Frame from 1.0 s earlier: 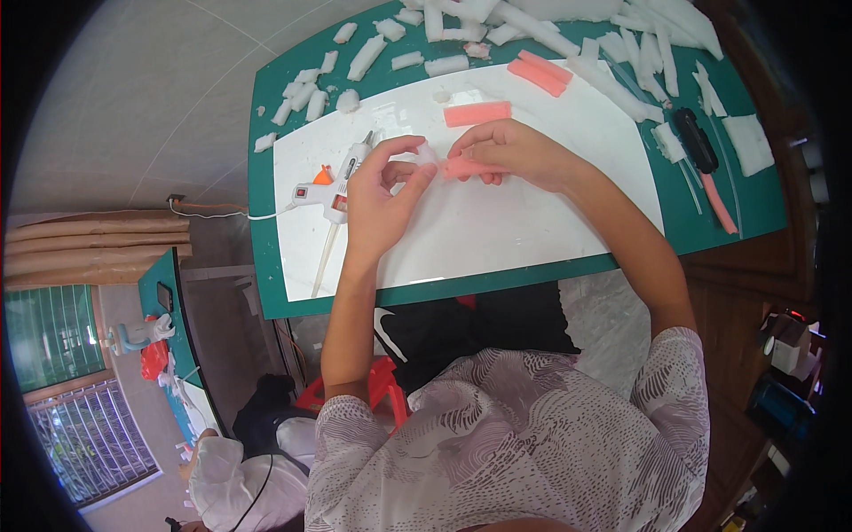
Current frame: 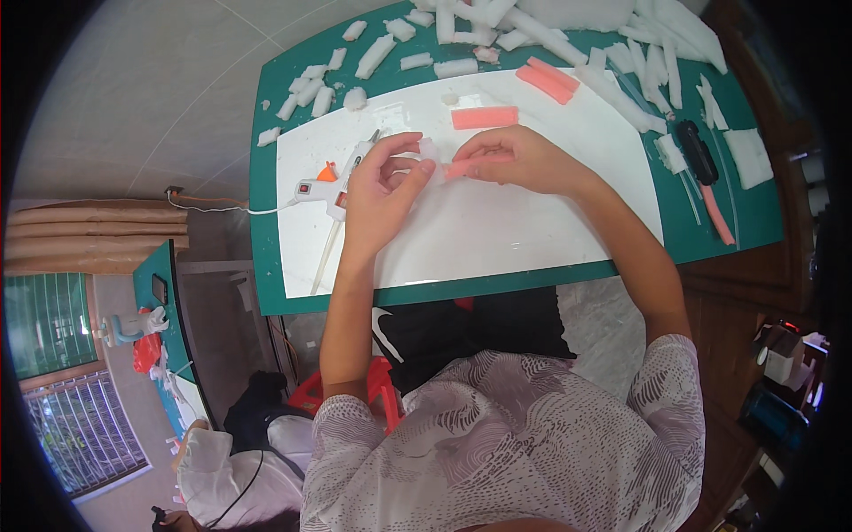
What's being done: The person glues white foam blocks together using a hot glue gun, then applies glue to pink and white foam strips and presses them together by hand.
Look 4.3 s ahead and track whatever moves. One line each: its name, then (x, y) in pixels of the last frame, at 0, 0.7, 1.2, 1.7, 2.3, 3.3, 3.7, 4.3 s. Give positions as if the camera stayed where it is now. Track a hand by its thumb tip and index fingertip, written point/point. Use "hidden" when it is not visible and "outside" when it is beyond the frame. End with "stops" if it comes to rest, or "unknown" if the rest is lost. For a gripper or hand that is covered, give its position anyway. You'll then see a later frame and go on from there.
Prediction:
left hand: (431, 169)/(420, 139) (427, 177)/(417, 171) (431, 178)/(426, 170) (432, 178)/(428, 170) unknown

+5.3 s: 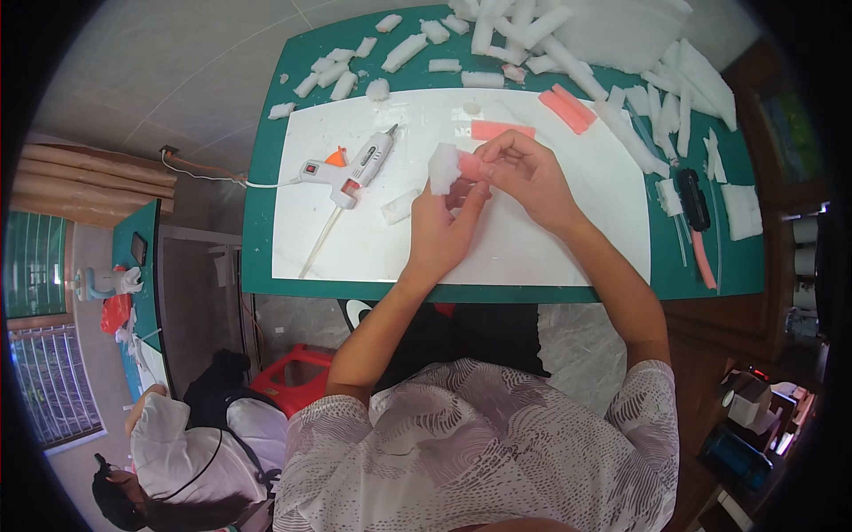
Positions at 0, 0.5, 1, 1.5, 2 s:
pink foam strip: (473, 168) (473, 170) (450, 192) (442, 192) (443, 193)
short white foam strip: (443, 168) (440, 149) (471, 146) (460, 148) (461, 150)
left hand: (485, 186)/(479, 169) (468, 177)/(467, 161) (437, 178)/(456, 182) (427, 183)/(447, 184) (428, 183)/(446, 186)
right hand: (486, 173)/(488, 163) (488, 178)/(489, 171) (494, 169)/(496, 149) (538, 123)/(544, 148) (514, 151)/(500, 131)

